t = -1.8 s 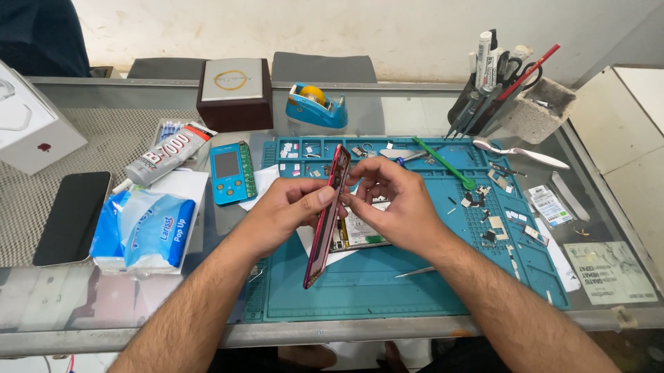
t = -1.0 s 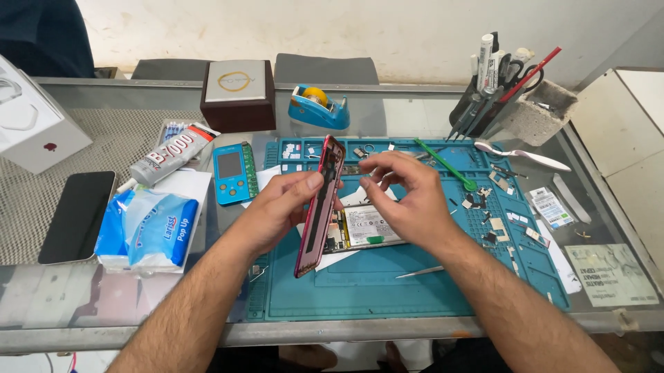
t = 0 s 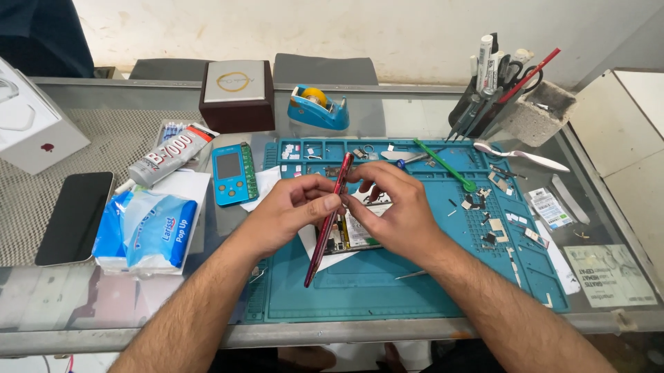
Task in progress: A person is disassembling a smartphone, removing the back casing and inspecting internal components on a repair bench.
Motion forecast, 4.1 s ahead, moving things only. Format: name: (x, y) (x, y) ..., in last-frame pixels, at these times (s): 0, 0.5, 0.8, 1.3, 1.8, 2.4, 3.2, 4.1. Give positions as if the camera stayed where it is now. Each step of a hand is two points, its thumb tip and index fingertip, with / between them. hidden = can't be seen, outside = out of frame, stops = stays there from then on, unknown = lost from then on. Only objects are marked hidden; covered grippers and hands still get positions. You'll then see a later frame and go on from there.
red phone back cover: (328, 220) (329, 221) (330, 223) (329, 229) (329, 228) (258, 156) (251, 150) (289, 175)
left hand: (339, 197)/(347, 191) (343, 201)/(346, 193) (345, 210)/(346, 189) (344, 219)/(346, 192) (343, 209)/(348, 194) (241, 127)/(269, 129) (233, 122)/(267, 131) (292, 143)/(314, 170)
right hand: (343, 197)/(346, 178) (343, 198)/(346, 181) (346, 197)/(350, 178) (343, 200)/(346, 180) (340, 195)/(343, 185) (364, 179)/(361, 173) (349, 180)/(349, 173) (375, 192)/(369, 184)

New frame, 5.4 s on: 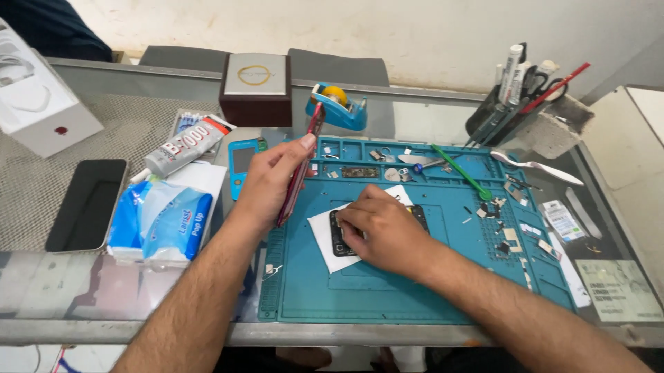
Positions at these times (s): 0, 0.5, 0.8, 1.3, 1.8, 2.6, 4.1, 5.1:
red phone back cover: (300, 168) (303, 168) (312, 178) (313, 179) (313, 177) (307, 169) (494, 264) hidden
tiny thin stick: hidden hidden (542, 232) (546, 267) (537, 243) hidden outside outside
left hand: (315, 137)/(320, 155) (308, 138)/(314, 162) (319, 152)/(320, 162) (314, 154)/(321, 168) (314, 153)/(321, 168) (315, 151)/(314, 158) outside outside
right hand: (344, 226)/(336, 217) (372, 218)/(360, 207) (549, 249)/(548, 238) (552, 281)/(544, 270) (544, 255)/(532, 244) (540, 224)/(543, 221) outside outside

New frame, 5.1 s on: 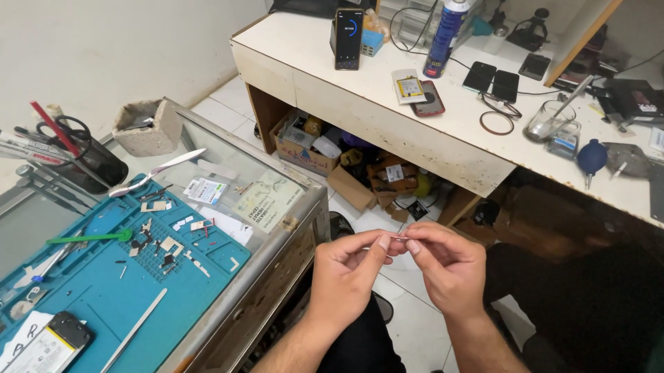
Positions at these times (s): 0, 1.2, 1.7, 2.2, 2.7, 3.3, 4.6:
tiny thin stick: (397, 237) (399, 254) (397, 256) (406, 253) (408, 253) (406, 253) (400, 253)
left hand: (389, 239)/(402, 238) (394, 257)/(401, 252) (389, 258)/(395, 256) (399, 256)/(405, 252) (401, 253)/(406, 252) (403, 259)/(404, 253) (389, 259)/(398, 256)
right hand: (409, 245)/(408, 236) (397, 261)/(399, 253) (394, 262)/(401, 256) (402, 259)/(411, 255) (406, 260)/(415, 255) (407, 258)/(412, 253) (403, 254)/(406, 251)

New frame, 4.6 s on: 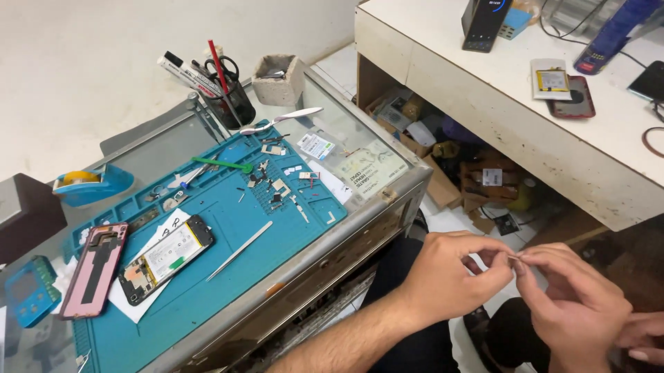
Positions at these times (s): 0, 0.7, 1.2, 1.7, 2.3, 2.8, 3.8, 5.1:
red phone back cover: (94, 270) (94, 270) (94, 270) (94, 270) (86, 260) (51, 248) (186, 206) hidden
tiny thin stick: (515, 257) (510, 251) (482, 239) (434, 218) (382, 195) (361, 193) hidden hidden
left hand: (503, 258)/(515, 259) (508, 259)/(508, 258) (429, 278)/(430, 254) (132, 243)/(113, 232) (121, 261)/(78, 254) (117, 251)/(53, 226) (217, 210)/(206, 189) (121, 274)/(118, 253)
right hand: (514, 260)/(519, 258) (507, 255)/(512, 253) (487, 239)/(489, 244) (438, 218)/(439, 218) (387, 198)/(391, 195) (364, 201)/(364, 183) (326, 201)/(324, 192) (280, 144)/(276, 126)

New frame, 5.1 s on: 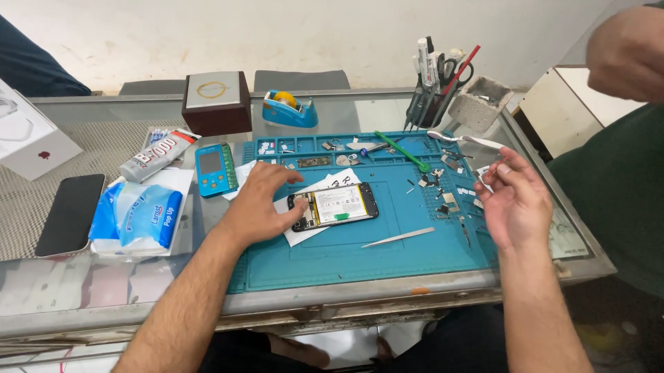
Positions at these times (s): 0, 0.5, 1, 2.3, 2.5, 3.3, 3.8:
opened phone body with exposed battery: (333, 206) (333, 206) (332, 207) (310, 172) (311, 176) (313, 180) (308, 182)
left hand: (306, 201)/(302, 182) (318, 217)/(309, 184) (320, 231)/(304, 192) (301, 182)/(297, 165) (301, 183)/(300, 170) (304, 187)/(305, 164) (303, 192)/(305, 170)
right hand: (500, 169)/(503, 151) (507, 170)/(506, 167) (512, 171)/(512, 170) (321, 171)/(318, 152) (332, 162)/(326, 144) (330, 163)/(329, 160) (329, 172)/(322, 157)

